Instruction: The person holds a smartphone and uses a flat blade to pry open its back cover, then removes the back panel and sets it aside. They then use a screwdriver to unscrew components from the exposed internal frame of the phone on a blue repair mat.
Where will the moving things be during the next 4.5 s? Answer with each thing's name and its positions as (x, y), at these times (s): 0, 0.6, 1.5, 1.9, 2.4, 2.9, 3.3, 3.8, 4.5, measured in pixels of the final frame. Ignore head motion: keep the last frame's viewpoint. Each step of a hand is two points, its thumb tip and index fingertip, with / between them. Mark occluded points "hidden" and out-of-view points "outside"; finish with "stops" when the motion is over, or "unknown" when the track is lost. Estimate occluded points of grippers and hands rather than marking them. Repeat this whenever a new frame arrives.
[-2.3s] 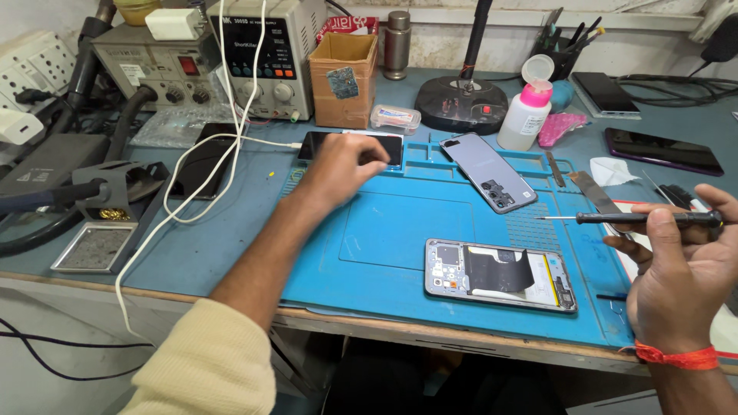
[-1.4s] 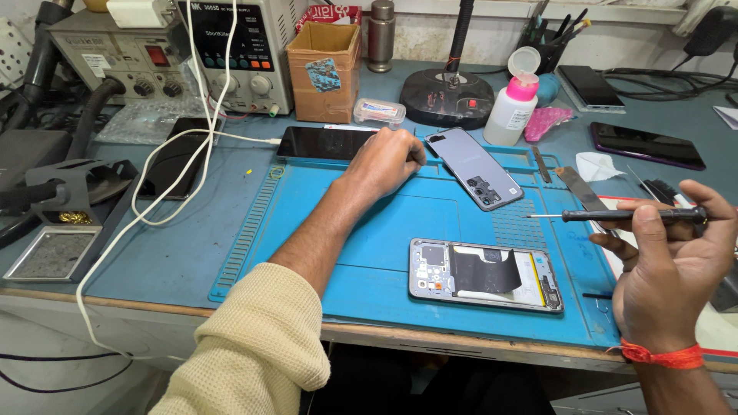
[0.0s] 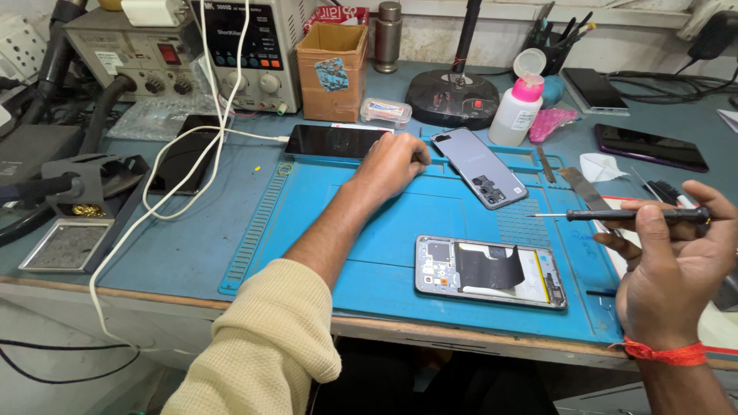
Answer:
black precision screwdriver: (620, 214) (618, 219) (504, 247) (483, 239) (454, 238) (456, 239) (462, 238) (463, 238) (468, 237)
left hand: (420, 167)/(427, 162) (436, 289)/(444, 195) (435, 310)/(439, 212) (428, 306)/(432, 218) (433, 280)/(435, 213) (468, 259)/(461, 190) (459, 264)/(453, 185) (474, 260)/(467, 189) (466, 265)/(470, 197)
right hand: (649, 212)/(688, 191) (643, 209)/(693, 188) (503, 244)/(523, 187) (472, 244)/(484, 183) (445, 245)/(445, 185) (452, 250)/(448, 189) (456, 252)/(450, 188) (453, 246)/(457, 186) (466, 252)/(470, 183)

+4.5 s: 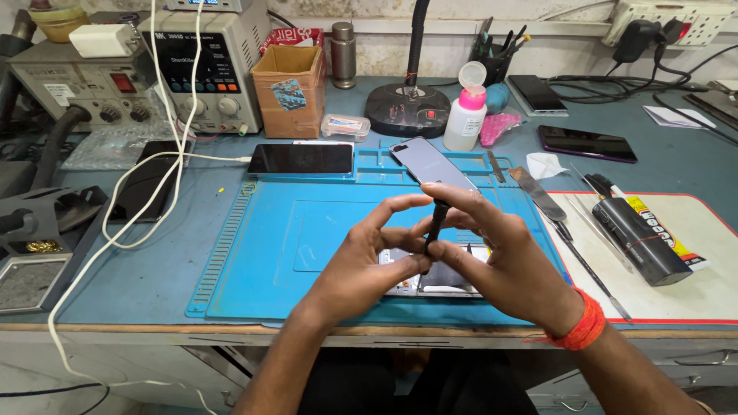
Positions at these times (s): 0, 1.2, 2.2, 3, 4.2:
black precision screwdriver: (431, 239) (432, 238) (434, 223) stops
left hand: (432, 266)/(432, 201) (418, 310)/(413, 272) (379, 257)/(365, 254) (367, 249)/(359, 247) (386, 249)/(387, 231)
right hand: (431, 254)/(427, 188) (436, 250)/(429, 181) (430, 230)/(436, 166) (433, 233)/(427, 170) (421, 237)/(425, 165)

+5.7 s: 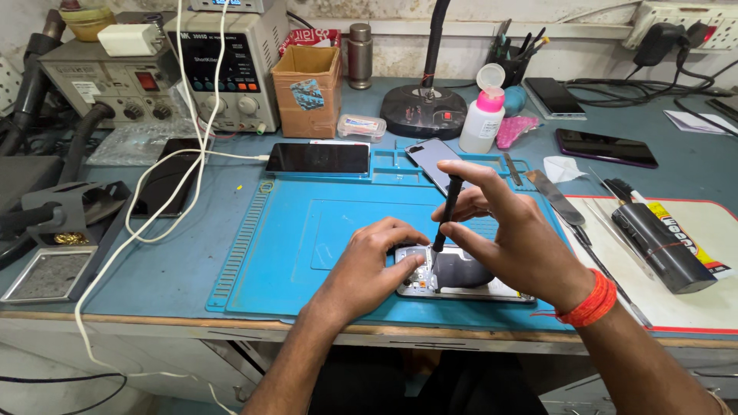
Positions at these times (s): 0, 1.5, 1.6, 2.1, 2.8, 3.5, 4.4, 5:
black precision screwdriver: (445, 221) (431, 248) (428, 248) (425, 248) (427, 241) (431, 242) (429, 240) (425, 239)
left hand: (423, 260)/(425, 245) (415, 254)/(405, 248) (415, 253)/(405, 248) (412, 247)/(405, 244) (328, 219)/(326, 215) (430, 280)/(427, 216) (431, 274)/(422, 211) (440, 271)/(421, 193)
right hand: (444, 234)/(442, 166) (420, 253)/(427, 197) (420, 251)/(422, 199) (411, 251)/(410, 198) (424, 251)/(417, 192) (433, 253)/(429, 196) (432, 254)/(427, 193) (417, 254)/(422, 182)

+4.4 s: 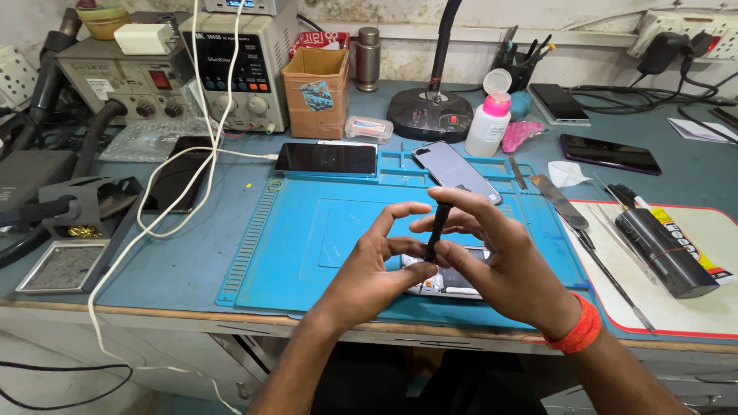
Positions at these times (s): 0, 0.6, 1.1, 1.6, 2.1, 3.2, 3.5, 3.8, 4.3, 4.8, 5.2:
black precision screwdriver: (434, 241) (430, 240) (428, 241) (428, 229) (428, 241) (422, 247) (420, 242) stops
left hand: (435, 275)/(427, 212) (443, 272)/(426, 195) (409, 297)/(401, 252) (411, 297)/(402, 278) (399, 274)/(388, 266) (399, 273)/(390, 267) (396, 268)/(386, 264) (372, 248)/(367, 245) (337, 229)/(340, 220) (428, 275)/(414, 216) (429, 271)/(416, 216)
right hand: (436, 255)/(432, 194) (421, 254)/(427, 183) (429, 254)/(425, 181) (430, 241)/(441, 172) (421, 253)/(433, 186) (422, 253)/(419, 201) (407, 253)/(414, 189) (424, 254)/(419, 196) (411, 255)/(412, 199) (416, 255)/(413, 199) (415, 260)/(413, 194)

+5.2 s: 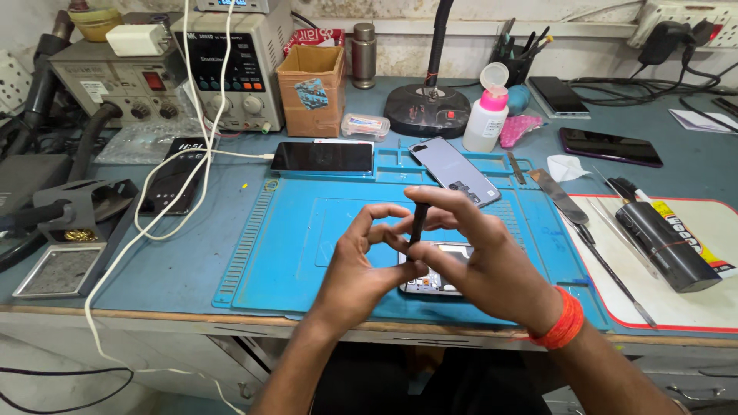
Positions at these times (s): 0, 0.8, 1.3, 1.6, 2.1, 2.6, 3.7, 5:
black precision screwdriver: (414, 240) (416, 239) (420, 239) (420, 238) (428, 223) (422, 222) (416, 222) (415, 220)
left hand: (428, 269)/(414, 214) (416, 269)/(409, 216) (401, 282)/(397, 246) (403, 294)/(398, 268) (397, 271)/(391, 266) (393, 267)/(389, 262) (365, 232)/(363, 189) (431, 248)/(415, 183)
right hand: (414, 258)/(410, 192) (418, 255)/(415, 192) (419, 250)/(421, 186) (421, 249)/(420, 183) (424, 230)/(442, 166) (407, 234)/(423, 171) (411, 230)/(409, 174) (411, 223)/(404, 168)

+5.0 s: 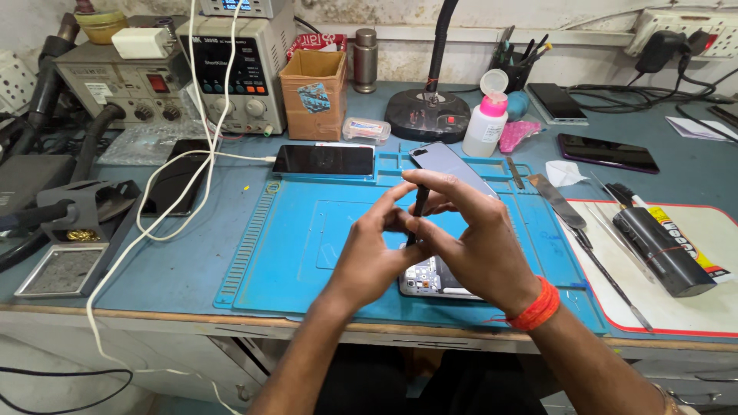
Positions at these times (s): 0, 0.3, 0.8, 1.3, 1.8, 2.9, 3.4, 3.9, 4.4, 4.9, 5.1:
black precision screwdriver: (414, 224) (408, 226) (408, 226) (410, 225) (412, 226) (421, 224) (421, 226) (426, 219) (429, 215) (418, 211) (414, 209)
left hand: (430, 251)/(415, 186) (421, 249)/(406, 182) (421, 245)/(406, 190) (425, 249)/(414, 193) (419, 246)/(409, 196) (401, 273)/(401, 261) (392, 270)/(397, 264) (398, 272)/(397, 267) (393, 261)/(389, 257) stops
right hand: (410, 226)/(404, 172) (407, 239)/(397, 180) (404, 239)/(399, 177) (405, 238)/(404, 176) (406, 240)/(407, 177) (421, 230)/(423, 169) (419, 233)/(425, 173) (424, 225)/(434, 166) (425, 213)/(441, 162) (412, 210)/(419, 159) (405, 204)/(411, 153)

